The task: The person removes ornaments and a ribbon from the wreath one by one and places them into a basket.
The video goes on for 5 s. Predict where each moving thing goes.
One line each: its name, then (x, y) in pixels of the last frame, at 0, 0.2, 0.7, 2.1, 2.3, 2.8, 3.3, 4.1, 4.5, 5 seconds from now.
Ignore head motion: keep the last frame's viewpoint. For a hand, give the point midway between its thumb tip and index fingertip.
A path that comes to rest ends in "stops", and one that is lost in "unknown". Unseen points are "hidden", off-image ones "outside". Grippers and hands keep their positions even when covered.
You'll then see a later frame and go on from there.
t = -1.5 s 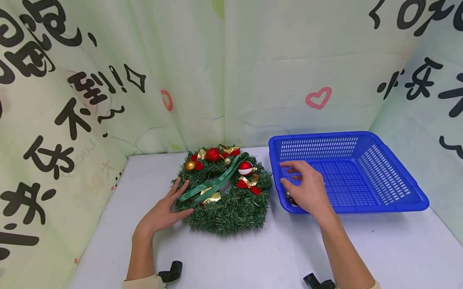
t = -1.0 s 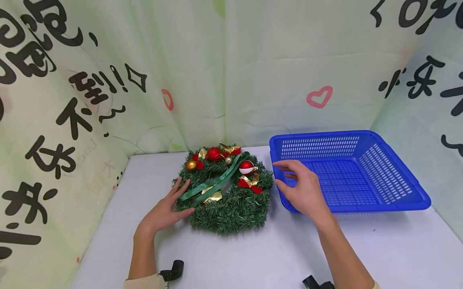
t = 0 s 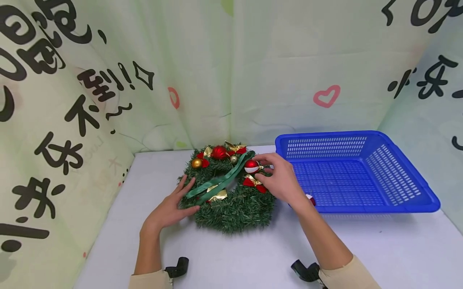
red and white ball ornament: (251, 167) (251, 167) (251, 167) (252, 167) (252, 166) (254, 166) (259, 168) (266, 173) (271, 171) (284, 167)
right hand: (260, 167) (258, 165) (256, 164) (256, 164) (256, 164) (259, 164) (265, 167) (272, 173) (278, 171) (291, 166)

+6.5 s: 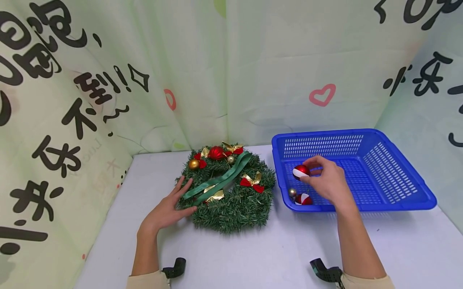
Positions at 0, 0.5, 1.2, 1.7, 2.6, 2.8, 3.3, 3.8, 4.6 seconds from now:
red and white ball ornament: (301, 173) (302, 179) (303, 183) (303, 185) stops
right hand: (306, 170) (306, 177) (307, 181) (308, 184) (309, 184) (309, 183) (308, 181) (308, 178) (302, 166)

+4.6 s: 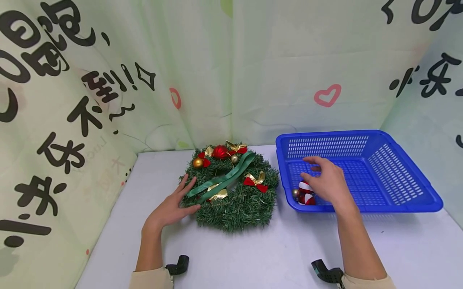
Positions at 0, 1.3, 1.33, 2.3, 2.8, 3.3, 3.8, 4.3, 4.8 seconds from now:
right hand: (306, 166) (272, 168) (270, 168) (243, 152) (241, 152) (237, 155) (238, 158) stops

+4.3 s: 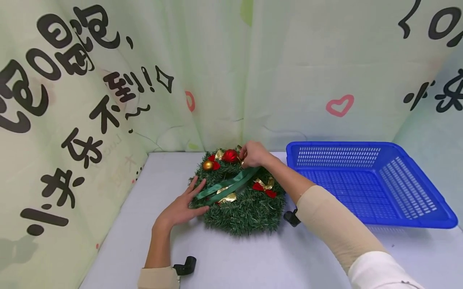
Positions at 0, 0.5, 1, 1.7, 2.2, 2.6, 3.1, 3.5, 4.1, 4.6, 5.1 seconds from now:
small pale gold ball ornament: (243, 163) (243, 164) (243, 161) (245, 155) (247, 154) (253, 155) (265, 159) (277, 164) (295, 170) (306, 175) (309, 179)
right hand: (248, 163) (248, 164) (249, 161) (251, 155) (253, 153) (259, 154) (272, 158) (283, 163) (300, 169) (312, 173) (314, 178)

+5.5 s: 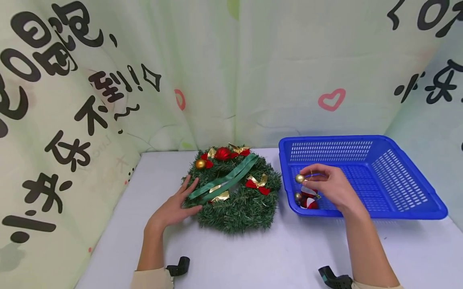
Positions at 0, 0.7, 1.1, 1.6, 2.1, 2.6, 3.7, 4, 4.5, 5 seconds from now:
small pale gold ball ornament: (300, 178) (300, 186) (299, 190) (299, 195) (299, 197) (299, 197) (299, 197) (299, 197) hidden hidden
right hand: (305, 177) (303, 185) (303, 188) (303, 189) (303, 189) (301, 186) (297, 168) (288, 169) (270, 167) (249, 160)

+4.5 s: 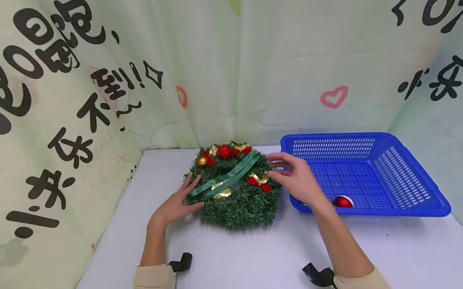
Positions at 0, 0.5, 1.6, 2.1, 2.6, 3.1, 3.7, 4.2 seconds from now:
right hand: (272, 165) (251, 158) (231, 143) (231, 146) stops

